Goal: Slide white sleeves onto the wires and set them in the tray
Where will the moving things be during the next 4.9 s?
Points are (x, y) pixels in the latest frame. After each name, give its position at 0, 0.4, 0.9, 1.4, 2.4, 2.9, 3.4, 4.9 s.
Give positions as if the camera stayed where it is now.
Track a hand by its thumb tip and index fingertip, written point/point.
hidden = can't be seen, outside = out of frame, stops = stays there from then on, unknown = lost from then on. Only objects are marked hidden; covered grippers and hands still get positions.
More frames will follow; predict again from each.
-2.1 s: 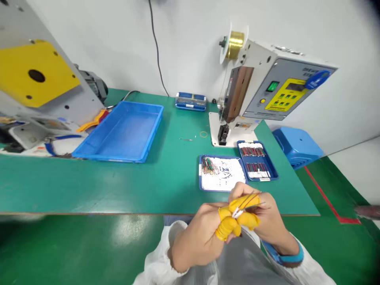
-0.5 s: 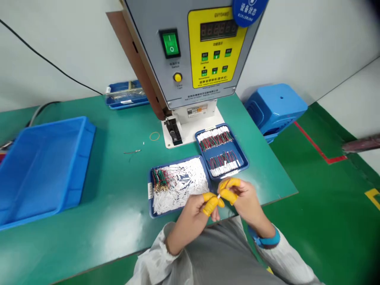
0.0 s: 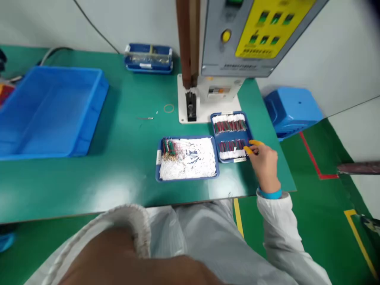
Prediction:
sleeved red, green and black wire set: (246, 147) (240, 147) (234, 148) (246, 147) hidden hidden hidden hidden
bundle of colored wires: (170, 148) (170, 148) (170, 148) (170, 148) (176, 151) (182, 152) (182, 154) (179, 153)
right hand: (246, 147)/(247, 145) (243, 148)/(244, 144) (237, 149)/(237, 145) (252, 147)/(254, 142) (189, 156)/(178, 148) (198, 151)/(190, 146) (193, 166)/(188, 157) (170, 171)/(166, 172)

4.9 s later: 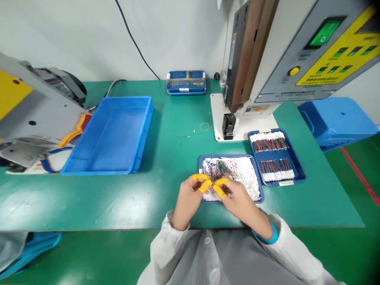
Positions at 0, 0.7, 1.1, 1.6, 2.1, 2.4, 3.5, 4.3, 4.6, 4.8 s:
sleeved red, green and black wire set: (213, 184) (222, 212) (227, 221) (227, 203) (216, 181) (222, 181) (228, 184) stops
left hand: (211, 183)/(209, 180) (227, 226)/(219, 217) (234, 226)/(228, 242) (230, 211)/(220, 222) (214, 180)/(204, 193) (218, 182)/(213, 194) (223, 191)/(214, 201) (223, 192)/(212, 200) stops
right hand: (217, 190)/(214, 190) (222, 218)/(231, 230) (232, 218)/(238, 233) (239, 208)/(241, 215) (221, 199)/(214, 194) (226, 194)/(219, 188) (245, 182)/(252, 174) (244, 181)/(251, 173) (242, 180)/(250, 173) (241, 182)/(248, 174)

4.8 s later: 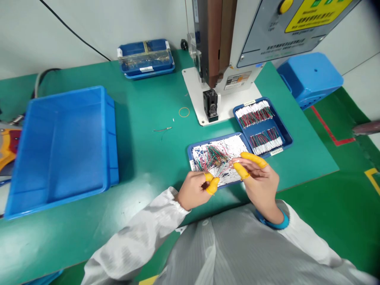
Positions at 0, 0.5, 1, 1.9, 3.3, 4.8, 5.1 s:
sleeved red, green and black wire set: (222, 173) (222, 175) (221, 174) (220, 177) (229, 190) (219, 196) (220, 197)
small bunch of white sleeves: (230, 163) (232, 161) (229, 162) (227, 167) (234, 188) (224, 175) (224, 177)
left hand: (219, 181)/(207, 191) (219, 184)/(208, 193) (219, 184)/(212, 192) (219, 186)/(215, 196) (233, 198)/(234, 208) (221, 207)/(211, 218) (220, 206)/(210, 219)
right hand: (236, 166)/(241, 156) (235, 164)/(240, 156) (233, 166)/(238, 156) (232, 172)/(233, 157) (240, 192)/(236, 182) (225, 176)/(226, 167) (226, 177)/(226, 169)

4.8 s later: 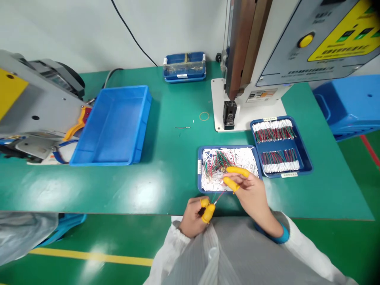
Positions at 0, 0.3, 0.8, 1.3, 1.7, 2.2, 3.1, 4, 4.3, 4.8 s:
sleeved red, green and black wire set: (217, 199) (217, 200) (217, 200) (217, 200) (215, 203) (219, 207) (224, 207) (224, 207) (217, 199) (224, 211)
small bunch of white sleeves: (225, 180) (224, 182) (225, 182) (225, 183) (224, 191) (226, 193) (230, 191) (228, 192) hidden hidden
left hand: (216, 209)/(204, 216) (215, 208)/(203, 217) (214, 207)/(203, 217) (215, 207)/(203, 217) (209, 210)/(203, 216) (213, 210)/(213, 219) (216, 212)/(215, 222) (216, 211)/(215, 222) (212, 205)/(212, 215) (221, 215)/(220, 225)
right hand: (226, 181)/(229, 173) (226, 183)/(229, 175) (226, 183)/(229, 176) (225, 185)/(225, 176) (227, 190)/(225, 183) (230, 191)/(232, 188) (234, 193)/(236, 188) (233, 193)/(234, 188) (231, 199)/(224, 186) (229, 201)/(236, 209)

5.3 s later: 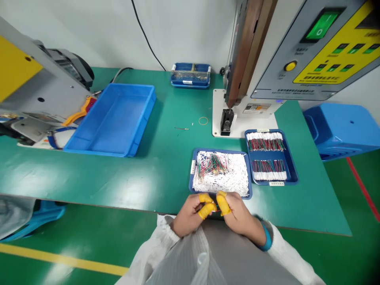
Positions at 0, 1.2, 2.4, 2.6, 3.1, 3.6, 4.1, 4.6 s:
sleeved red, green and black wire set: (216, 207) (216, 195) (228, 199) (291, 171) (286, 171) (277, 171) hidden hidden
left hand: (215, 208)/(211, 213) (209, 203)/(214, 202) (225, 205)/(230, 206) (214, 198)/(215, 192) (204, 186)/(196, 185) (199, 179)/(197, 181) (207, 174)/(212, 164) (206, 178)/(214, 171)
right hand: (220, 206)/(223, 214) (225, 192)/(221, 196) (237, 198)/(232, 199) (290, 175)/(288, 169) (290, 176)/(295, 172) (280, 184)/(281, 186) (227, 171)/(217, 162) (234, 175)/(223, 165)

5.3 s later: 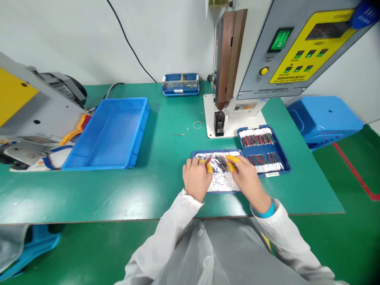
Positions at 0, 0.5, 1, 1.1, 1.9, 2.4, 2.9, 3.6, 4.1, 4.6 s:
red, green and black wire set: hidden hidden hidden hidden (219, 185) (221, 191) (218, 198) (222, 199) (222, 216) (202, 196)
left hand: (206, 165)/(206, 166) (213, 165)/(213, 161) (212, 166)/(209, 161) (213, 165)/(209, 160) (217, 186)/(218, 183) (220, 197)/(218, 207) (217, 204)/(211, 218) (218, 207)/(209, 222) (227, 224)/(209, 230) (201, 205)/(200, 218)
right hand: (232, 163)/(224, 157) (218, 169)/(216, 164) (215, 170)/(216, 166) (214, 170)/(216, 167) (223, 189)/(225, 198) (227, 191)/(233, 201) (258, 190)/(258, 210) (241, 196)/(236, 213) (225, 213)/(231, 225) (219, 182)/(210, 174)

